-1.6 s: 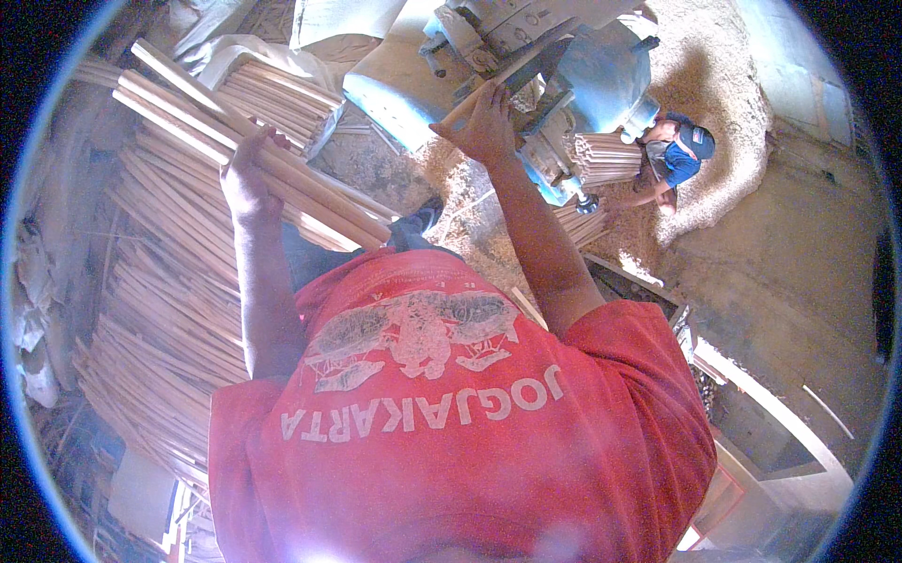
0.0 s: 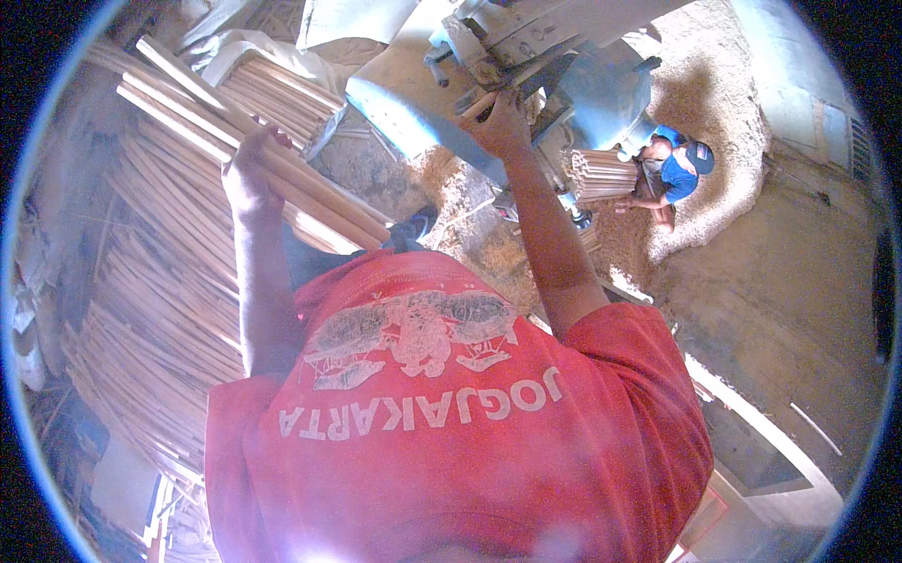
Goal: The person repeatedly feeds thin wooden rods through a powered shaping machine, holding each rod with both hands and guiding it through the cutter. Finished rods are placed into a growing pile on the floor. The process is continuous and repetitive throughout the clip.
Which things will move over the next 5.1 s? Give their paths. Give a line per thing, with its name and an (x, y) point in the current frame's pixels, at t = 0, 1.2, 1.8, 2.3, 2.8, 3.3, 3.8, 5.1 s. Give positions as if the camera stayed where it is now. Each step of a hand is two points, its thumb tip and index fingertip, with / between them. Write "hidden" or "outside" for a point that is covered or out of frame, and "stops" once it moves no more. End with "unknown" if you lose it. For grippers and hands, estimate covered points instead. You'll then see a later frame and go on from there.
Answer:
thin wooden rod: (519, 76) (527, 74) (530, 73) (537, 67) (538, 65) (544, 61) (544, 61) hidden
right hand: (453, 121)/(496, 91) (467, 106)/(512, 81) (469, 102)/(511, 82) (479, 93)/(503, 95) (489, 91)/(507, 93) (499, 97)/(505, 99) (505, 90)/(512, 88) (512, 83)/(515, 81)

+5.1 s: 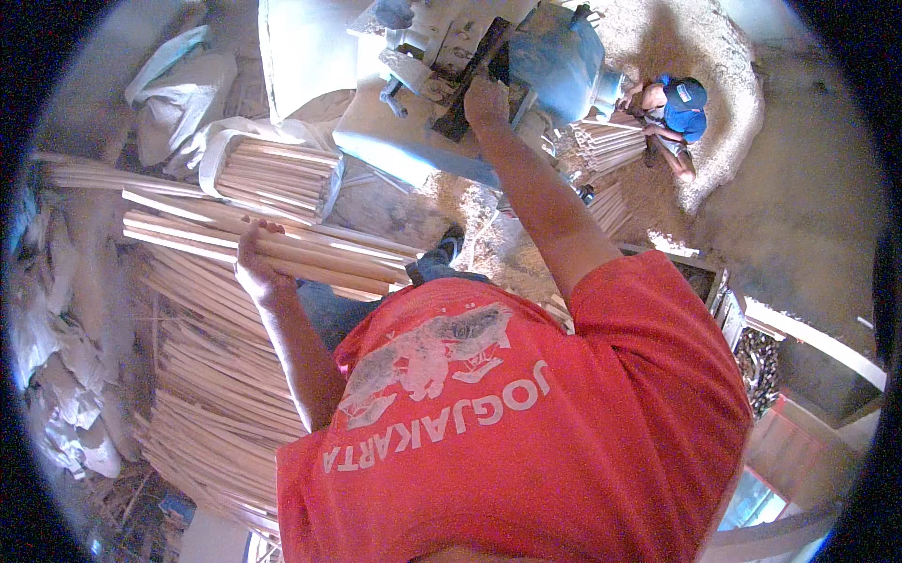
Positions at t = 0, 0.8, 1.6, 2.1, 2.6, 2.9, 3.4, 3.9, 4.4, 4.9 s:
bundle of wooden rods: (265, 245) (256, 214) (248, 223) (238, 246) (262, 298) (263, 300) (263, 289) (277, 275) stops
left hand: (250, 226)/(261, 221) (256, 192)/(251, 179) (244, 199)/(250, 193) (240, 232)/(244, 224) (268, 278)/(264, 286) (258, 282)/(266, 284) (258, 271)/(267, 274) (273, 258)/(280, 263) stops
right hand: (475, 89)/(478, 86) (452, 258)/(460, 247) (542, 235)/(547, 239) (629, 40)/(616, 36) outside/(515, 1) outside outside outside outside outside

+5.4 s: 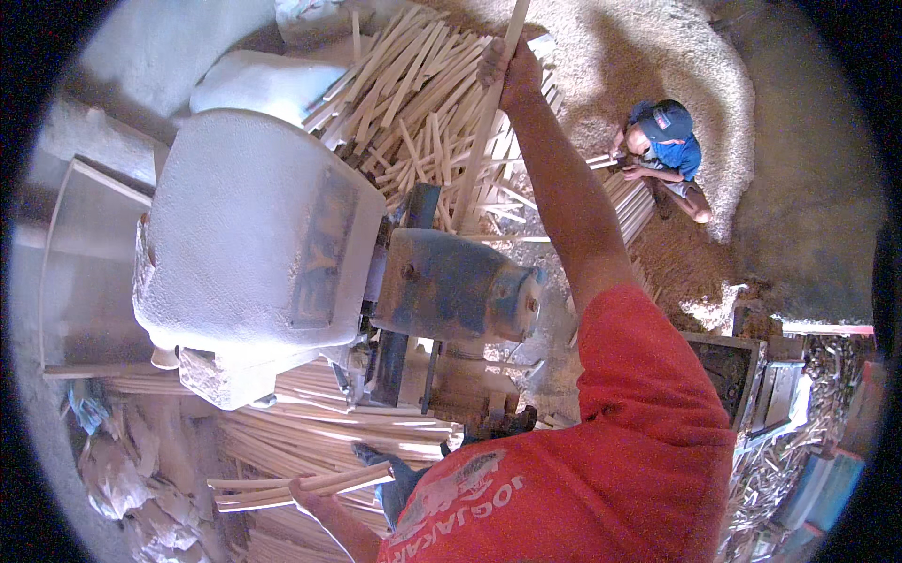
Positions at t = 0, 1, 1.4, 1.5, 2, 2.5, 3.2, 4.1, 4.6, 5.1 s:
bundle of wooden rods: (300, 490) (301, 477) (302, 481) (303, 483) (300, 487) (284, 464) (281, 465) (274, 460) (270, 460) (273, 473)
thin wooden rod: (489, 110) (501, 108) (494, 167) hidden hidden hidden hidden hidden hidden hidden
thin wooden rod: hidden hidden hidden hidden hidden hidden hidden hidden (269, 460) (407, 404)
left hand: (295, 481)/(302, 478) (295, 467)/(302, 464) (300, 470)/(304, 470) (303, 473)/(307, 473) (296, 477)/(304, 474) (278, 452)/(284, 450) (272, 451)/(277, 447) (266, 449)/(271, 440) (289, 470)/(285, 446) (299, 477)/(287, 461)
right hand: (522, 32)/(498, 50) (511, 55)/(488, 80) (479, 116)/(494, 104) (480, 122)/(496, 112) (481, 132)/(484, 113) (571, 344)/(561, 362) (548, 367)/(544, 376) (381, 426)/(384, 409) (315, 504)/(320, 492) (417, 474)/(422, 466)

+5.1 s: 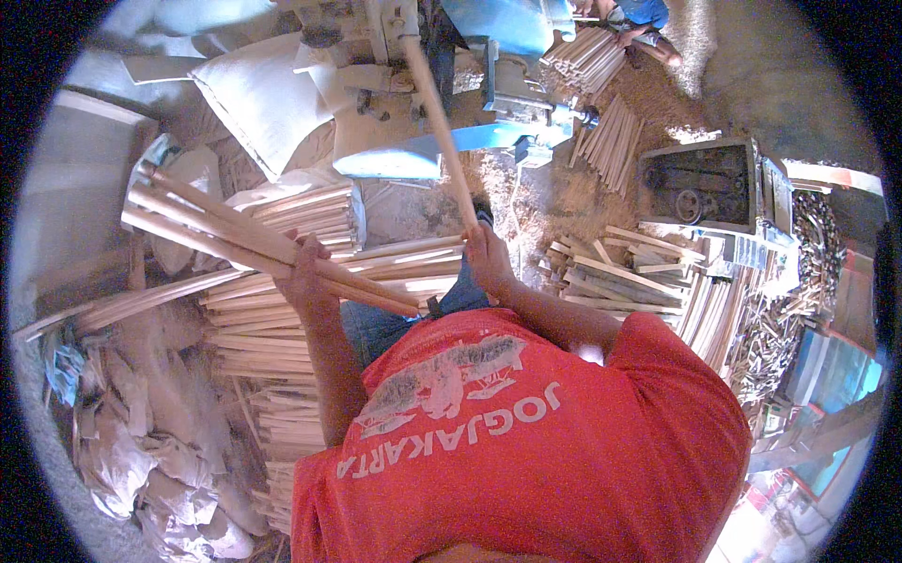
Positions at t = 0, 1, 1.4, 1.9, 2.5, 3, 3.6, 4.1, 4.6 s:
bundle of wooden rods: (275, 251) (277, 288) (277, 283) (274, 268) (269, 271) (264, 278) (280, 286) (277, 295) (279, 296)
thin wooden rod: (443, 138) (431, 133) (427, 134) (427, 118) (430, 116) (427, 115) (425, 108) (428, 95) (425, 104)
left hand: (315, 240)/(296, 230) (300, 270)/(284, 264) (305, 265)/(287, 260) (305, 252)/(287, 248) (299, 255)/(281, 250) (288, 256)/(270, 252) (293, 262)/(277, 259) (290, 269)/(273, 270) (290, 270)/(274, 272)
right hand: (464, 231)/(465, 228) (421, 146)/(423, 152) (423, 130)/(419, 140) (426, 112)/(418, 127) (425, 157)/(414, 172) (398, 217)/(405, 171) (415, 212)/(406, 155) (408, 203)/(403, 144) (414, 203)/(405, 140)

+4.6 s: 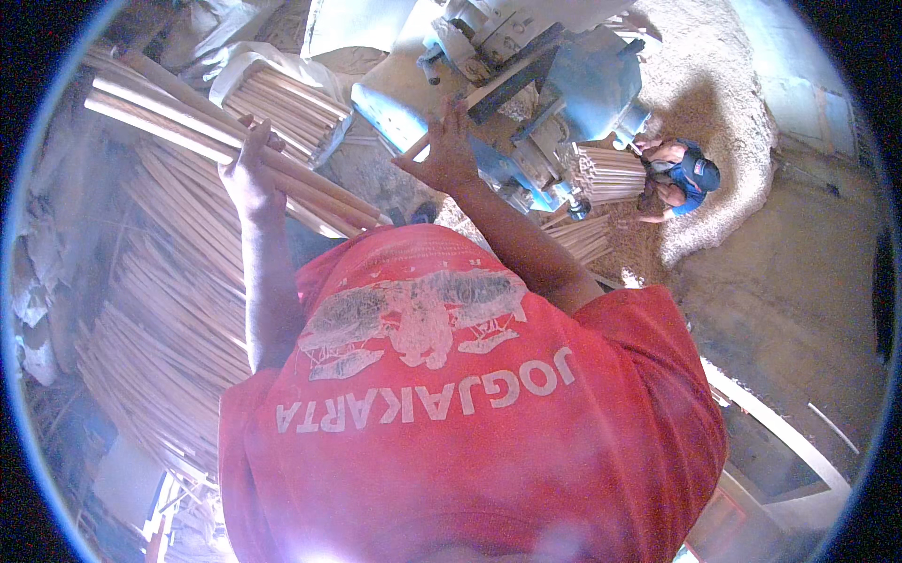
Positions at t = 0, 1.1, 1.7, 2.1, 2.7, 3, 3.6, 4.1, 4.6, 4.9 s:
bundle of wooden rods: (237, 142) (244, 149) (249, 155) (250, 159) (251, 166) stops
thin wooden rod: (475, 99) (480, 93) (489, 87) (492, 84) (494, 82) (496, 79) (504, 75) (500, 76) (508, 73) (507, 68)
left hand: (265, 127)/(250, 120) (269, 136)/(258, 128) (275, 142)/(263, 133) (276, 146)/(264, 137) (276, 150)/(264, 141) (274, 150)/(263, 142) (276, 150)/(266, 141) stops
right hand: (396, 162)/(434, 110) (404, 145)/(469, 99) (409, 139)/(474, 91) (414, 133)/(477, 85) (419, 130)/(484, 87) (422, 126)/(487, 87) (424, 119)/(493, 81) (425, 115)/(497, 74) (432, 108)/(502, 62) (434, 97)/(500, 70)

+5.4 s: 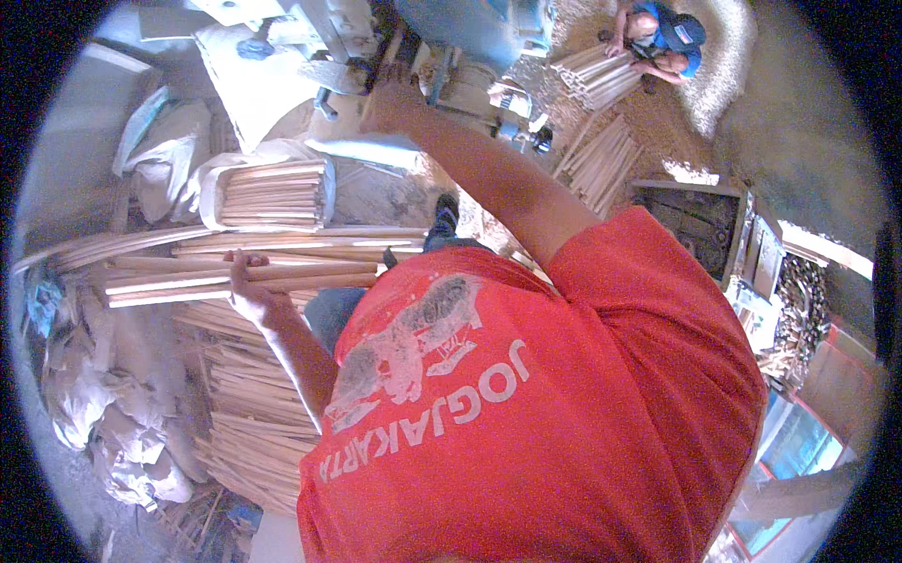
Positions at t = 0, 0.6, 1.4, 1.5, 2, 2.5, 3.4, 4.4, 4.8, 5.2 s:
bundle of wooden rods: (242, 279) (237, 284) (232, 335) (237, 350) (237, 355) (243, 293) (281, 304) (287, 313) stops
thin wooden rod: (393, 48) (397, 45) (383, 73) (386, 58) (389, 58) (394, 49) outside (426, 3) stops
left hand: (241, 256)/(233, 251) (236, 262)/(229, 256) (216, 323)/(218, 311) (219, 334)/(219, 327) (221, 336)/(220, 339) (243, 278)/(244, 281) (306, 312)/(307, 317) (323, 315)/(319, 325) stops
right hand: (358, 121)/(393, 58) (367, 116)/(397, 58) (360, 108)/(389, 50) (361, 107)/(388, 50) (359, 96)/(382, 61) (363, 87)/(387, 62) outside outside stops

